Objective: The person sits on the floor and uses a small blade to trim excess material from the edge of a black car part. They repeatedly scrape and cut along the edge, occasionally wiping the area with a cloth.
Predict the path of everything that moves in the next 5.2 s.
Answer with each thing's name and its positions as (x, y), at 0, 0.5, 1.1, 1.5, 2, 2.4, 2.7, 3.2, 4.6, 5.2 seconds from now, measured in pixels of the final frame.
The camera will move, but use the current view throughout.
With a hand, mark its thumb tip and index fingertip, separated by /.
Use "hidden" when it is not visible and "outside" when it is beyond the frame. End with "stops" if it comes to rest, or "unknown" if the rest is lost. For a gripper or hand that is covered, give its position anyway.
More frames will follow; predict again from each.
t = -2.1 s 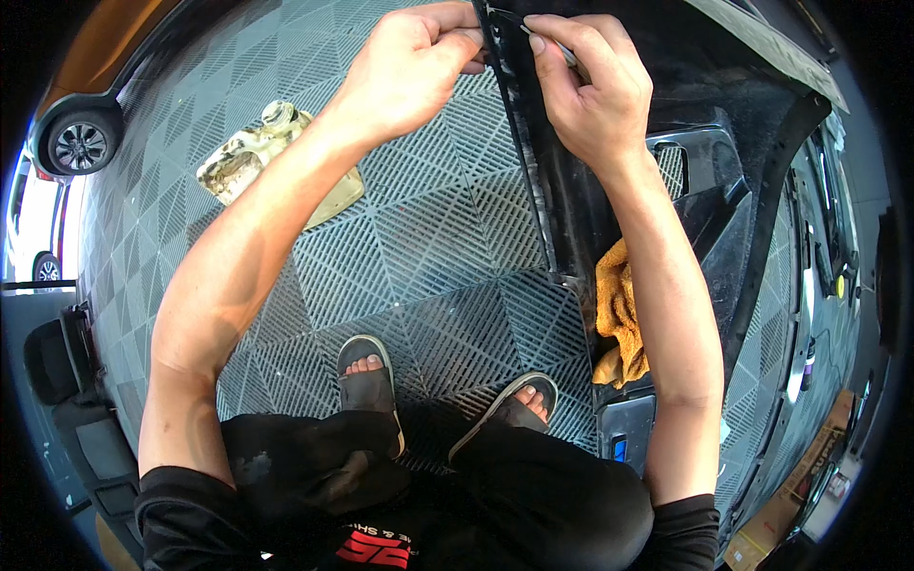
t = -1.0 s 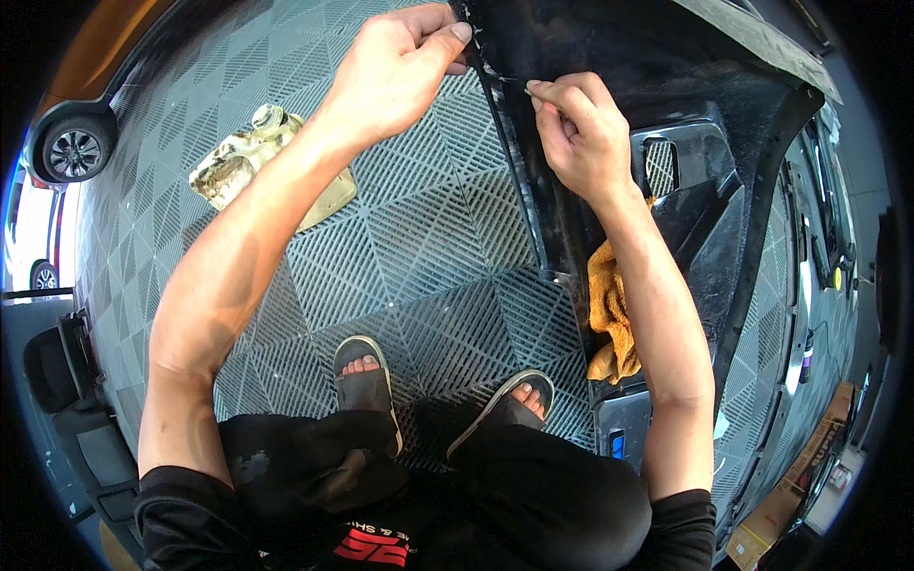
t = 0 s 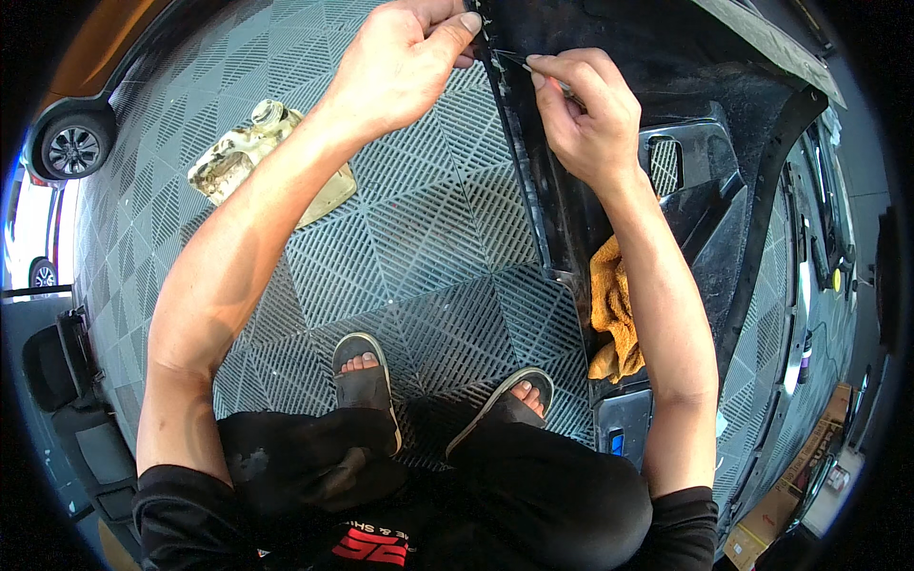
small metal craft knife: (548, 77) (552, 84) (552, 86) (549, 125) (549, 113) (549, 97) (549, 109) (560, 117) (556, 145) (561, 164)
right hand: (544, 75)/(536, 63) (545, 84)/(533, 70) (542, 86)/(532, 73) (541, 131)/(532, 116) (538, 118)/(530, 105) (541, 103)/(530, 86) (539, 116)/(531, 100) (550, 117)/(545, 101) (549, 148)/(540, 137) (554, 169)/(546, 158)

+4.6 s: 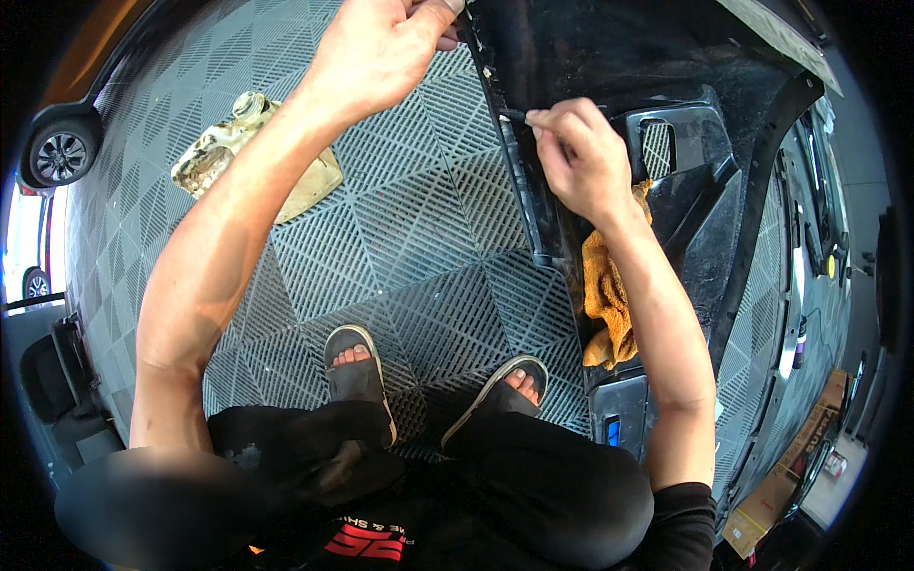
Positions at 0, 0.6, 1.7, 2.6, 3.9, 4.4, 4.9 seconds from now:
small metal craft knife: (546, 128) (551, 148) (555, 134) (566, 233) (546, 295) (572, 260) (562, 260)
left hand: (452, 0)/(462, 19) outside/(464, 19) (459, 2)/(467, 20) (456, 1)/(469, 14) (514, 301)/(503, 287) (466, 114)/(420, 157) (507, 73)/(460, 110)
right hand: (538, 132)/(529, 121) (544, 153)/(536, 142) (546, 135)/(537, 122) (562, 233)/(555, 226) (543, 299)/(534, 287) (565, 262)/(558, 249) (552, 261)/(544, 249)

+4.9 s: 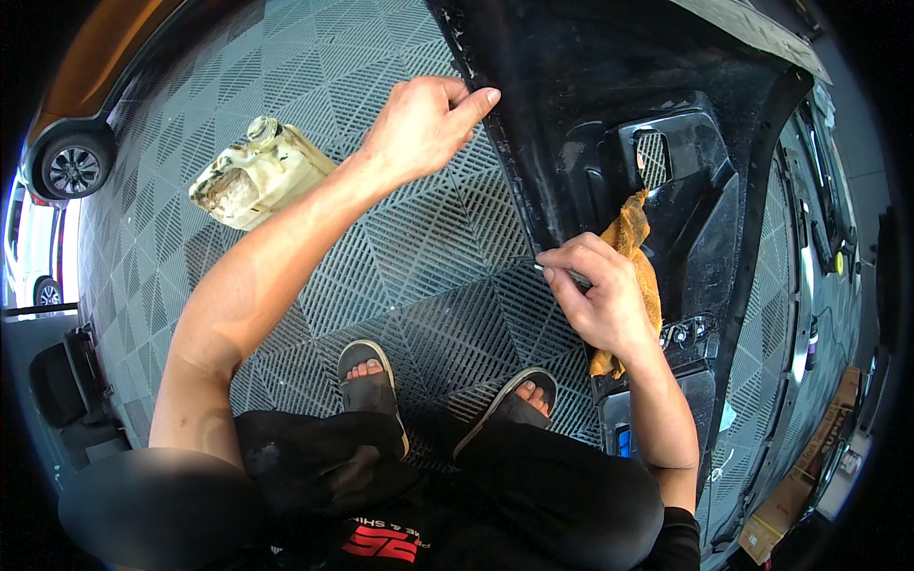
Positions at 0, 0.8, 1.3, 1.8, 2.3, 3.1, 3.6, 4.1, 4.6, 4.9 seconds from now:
small metal craft knife: (563, 271) (566, 108) (508, 32) (512, 46) (528, 107) (555, 171) (543, 156) (550, 150) (550, 150) (551, 171)
left hand: (502, 95)/(461, 131) (442, 221)/(414, 207) (405, 98)/(406, 99) outside outside outside stops
right hand: (553, 272)/(545, 261) (556, 114)/(547, 85) (501, 37)/(479, 11) (508, 48)/(483, 30) (526, 118)/(512, 101) (550, 175)/(537, 161) (539, 160)/(525, 150) (547, 153)/(530, 141) (548, 153)/(533, 144) (549, 173)/(534, 165)

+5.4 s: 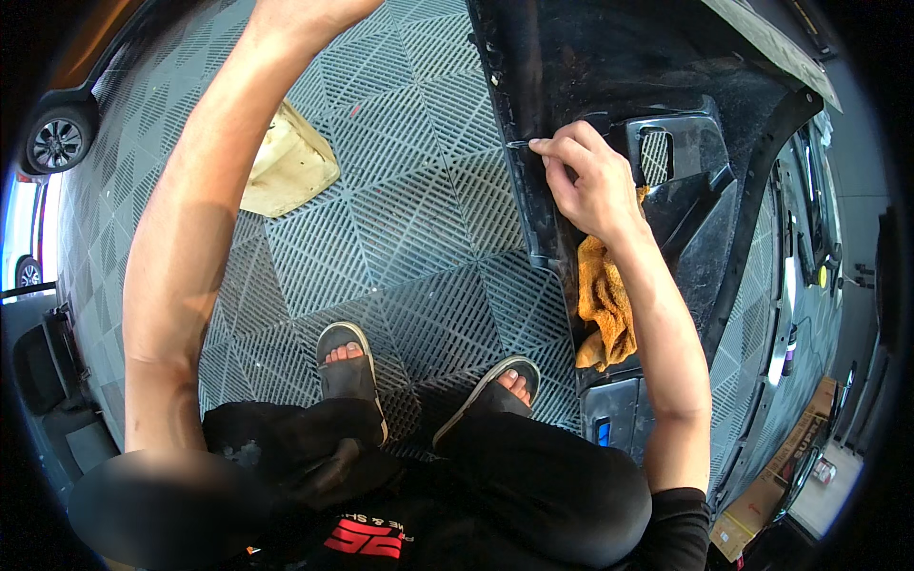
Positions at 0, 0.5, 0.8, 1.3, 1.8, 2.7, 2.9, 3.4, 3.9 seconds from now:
small metal craft knife: (551, 156) (555, 162) (560, 180) (567, 175) (581, 186) (556, 195) (552, 187) (560, 131) (541, 21)
left hand: outside outside outside (523, 179)/(475, 173) (513, 159)/(481, 170) (459, 134)/(418, 166) (492, 109)/(423, 126) (501, 91)/(463, 102) (398, 102)/(400, 67)
right hand: (550, 158)/(536, 147) (554, 165)/(537, 154) (558, 183)/(543, 170) (567, 181)/(560, 162) (579, 190)/(574, 169) (557, 204)/(545, 179) (552, 196)/(538, 170) (561, 138)/(551, 112) (532, 27)/(525, 0)

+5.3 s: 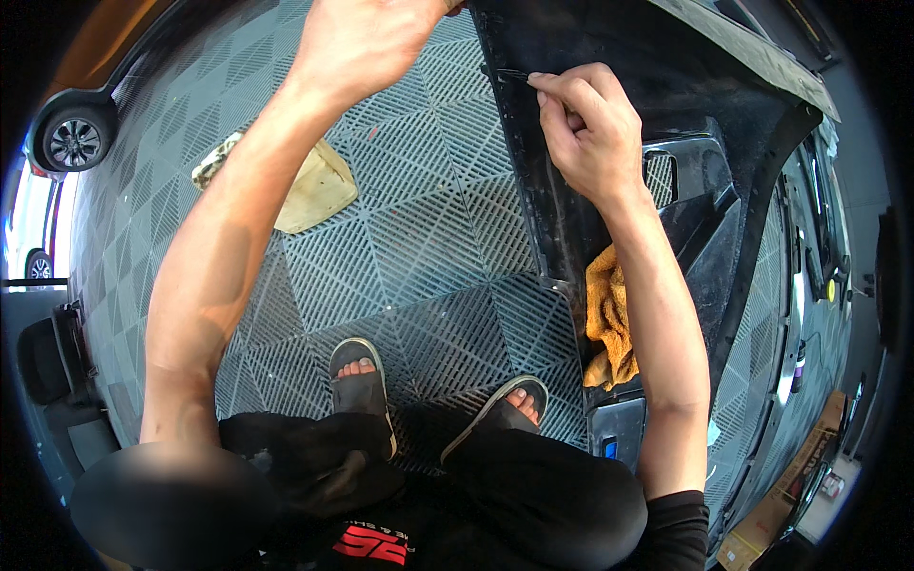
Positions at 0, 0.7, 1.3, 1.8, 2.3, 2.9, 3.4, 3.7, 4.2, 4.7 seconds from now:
small metal craft knife: (550, 90) (552, 95) (549, 92) (556, 98) (551, 104) (559, 104) (558, 99) (556, 105) (556, 109) (559, 115)
left hand: outside outside outside/(445, 1) outside outside outside outside outside outside outside
right hand: (544, 97)/(532, 81) (546, 103)/(534, 85) (546, 97)/(531, 83) (554, 99)/(539, 85) (548, 110)/(534, 94) (553, 109)/(540, 94) (550, 107)/(539, 90) (550, 111)/(537, 95) (552, 113)/(537, 99) (552, 121)/(541, 106)

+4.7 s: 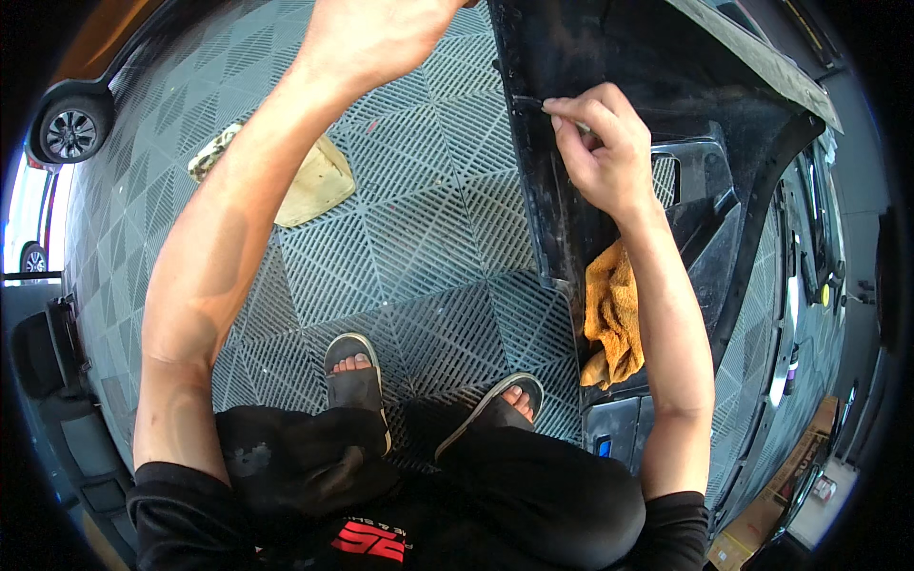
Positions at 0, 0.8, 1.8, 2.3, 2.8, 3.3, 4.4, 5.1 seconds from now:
small metal craft knife: (564, 116) (597, 162) (609, 162) (583, 137) (590, 139) (553, 120) stops
left hand: outside (524, 153)/(483, 130) (519, 155)/(481, 148) (517, 96)/(477, 109) (508, 114)/(479, 114) (502, 133)/(490, 129) (482, 128)/(492, 119) (502, 128)/(491, 126)
right hand: (557, 120)/(547, 106) (592, 167)/(592, 150) (605, 168)/(607, 148) (581, 145)/(582, 125) (587, 148)/(587, 126) (549, 122)/(540, 104) stops

